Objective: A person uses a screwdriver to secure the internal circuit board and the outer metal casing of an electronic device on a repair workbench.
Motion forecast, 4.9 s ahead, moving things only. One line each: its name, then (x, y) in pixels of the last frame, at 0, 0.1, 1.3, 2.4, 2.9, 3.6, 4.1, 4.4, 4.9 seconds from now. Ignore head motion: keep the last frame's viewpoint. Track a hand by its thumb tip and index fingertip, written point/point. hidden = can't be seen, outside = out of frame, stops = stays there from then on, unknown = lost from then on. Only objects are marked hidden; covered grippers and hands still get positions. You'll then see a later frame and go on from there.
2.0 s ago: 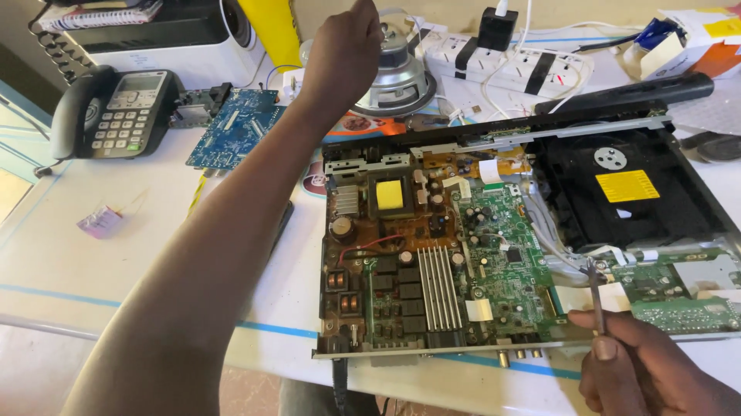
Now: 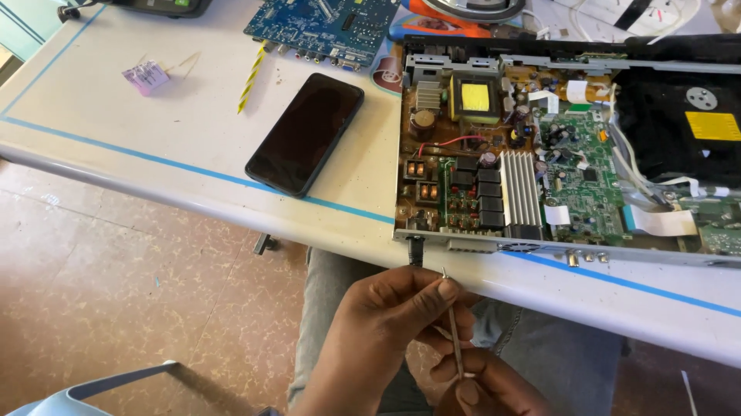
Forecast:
metal-shaft screwdriver: (457, 344) (452, 337) (690, 249) (699, 253) (706, 261) hidden hidden hidden hidden
left hand: (453, 285)/(464, 306) (447, 288)/(460, 290) (436, 263)/(433, 247) (427, 254)/(426, 253) (434, 255)/(436, 247) (436, 251)/(449, 250) (429, 252)/(448, 256) (436, 246)/(447, 255) (435, 241)/(451, 252)
right hand: (459, 372)/(437, 374) (453, 369)/(433, 373) (655, 276)/(648, 264) (620, 260)/(611, 243) (628, 265)/(619, 241) (622, 274)/(613, 245) (624, 267)/(618, 241) (626, 272)/(620, 245) (630, 272)/(622, 246)

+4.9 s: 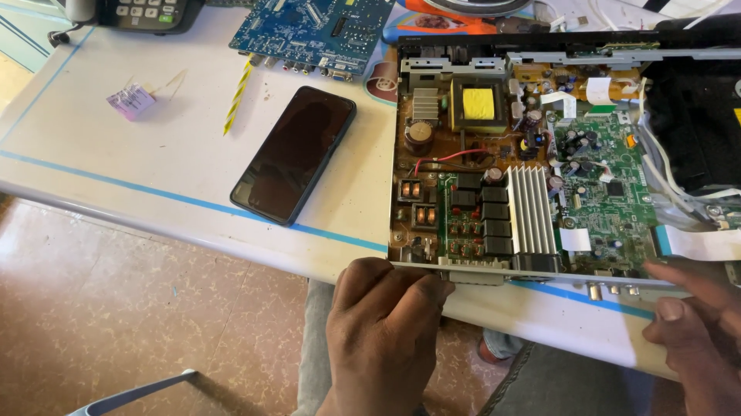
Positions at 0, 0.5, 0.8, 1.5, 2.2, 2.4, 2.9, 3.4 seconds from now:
left hand: (424, 279)/(442, 291) (421, 289)/(444, 291) (427, 283)/(442, 291) (424, 283)/(443, 287) (422, 285)/(444, 288) (429, 277)/(441, 290) (441, 278)/(431, 259) (444, 284)/(429, 272)
right hand: (660, 296)/(651, 263) (659, 296)/(657, 262) (656, 297)/(655, 259) (659, 295)/(655, 263) (651, 313)/(647, 265) (653, 302)/(646, 270) stops

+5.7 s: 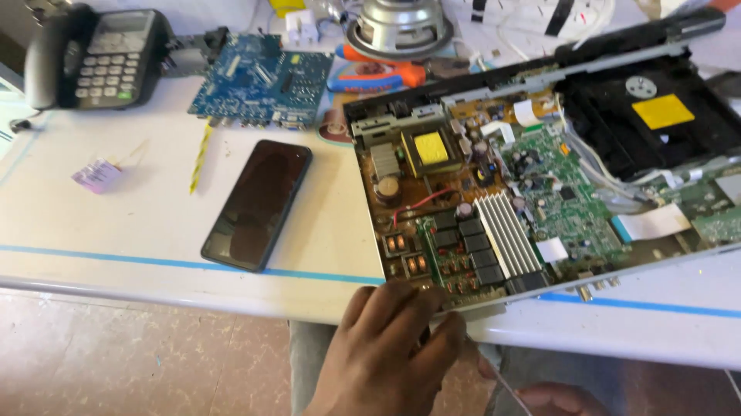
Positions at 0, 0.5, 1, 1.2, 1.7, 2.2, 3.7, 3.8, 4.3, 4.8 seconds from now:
metal-shaft screwdriver: hidden hidden (635, 302) (650, 239) (624, 256) (613, 251) (625, 247) stops
left hand: (454, 323)/(451, 323) (468, 349)/(438, 358) (432, 211)/(430, 195) outside/(398, 2) outside outside outside outside outside outside

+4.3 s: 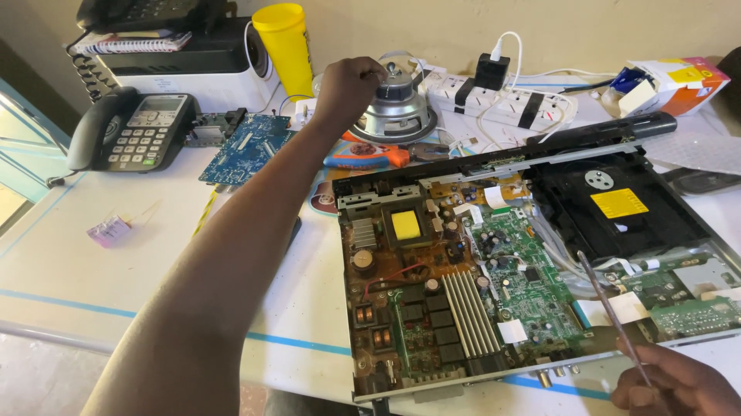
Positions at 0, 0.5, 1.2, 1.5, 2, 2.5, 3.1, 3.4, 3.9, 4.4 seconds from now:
left hand: (374, 76)/(387, 77) (360, 80)/(375, 77) (367, 92)/(385, 97) (371, 91)/(383, 93) (374, 95)/(384, 94) (377, 77)/(377, 85) (365, 82)/(373, 83) (369, 77)/(383, 82) (373, 80)/(384, 81) (365, 80)/(381, 80)
right hand: (646, 393)/(626, 343) (651, 380)/(637, 356) (679, 379)/(629, 343) (648, 382)/(639, 356) (636, 350)/(635, 376) (647, 359)/(627, 362) (636, 356)/(631, 365) (634, 350)/(634, 374) (641, 367)/(616, 347) (641, 358)/(631, 367)

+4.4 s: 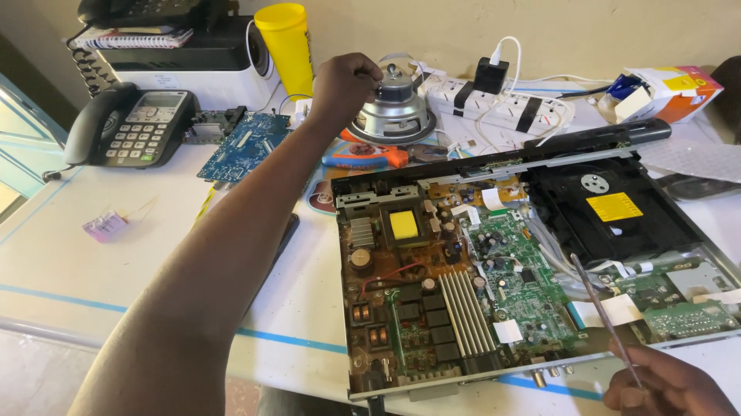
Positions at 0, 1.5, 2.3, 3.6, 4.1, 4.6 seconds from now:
metal-shaft screwdriver: (609, 325) (602, 333) outside outside outside outside
small silver screw: hidden (387, 213) hidden hidden outside outside
left hand: (365, 80)/(381, 80) (378, 210)/(400, 216) outside outside outside/(470, 415) outside
right hand: (633, 359)/(623, 369) (633, 381)/(628, 351) outside unknown

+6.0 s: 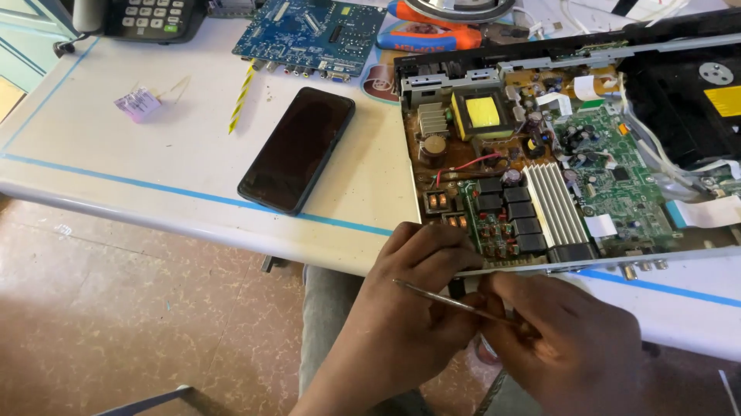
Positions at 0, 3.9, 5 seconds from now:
metal-shaft screwdriver: (469, 309) (492, 369) hidden
left hand: (465, 302)/(486, 263) (461, 290)/(485, 264) (499, 320)/(497, 315)
right hand: (490, 315)/(487, 288) (504, 404)/(486, 395) unknown

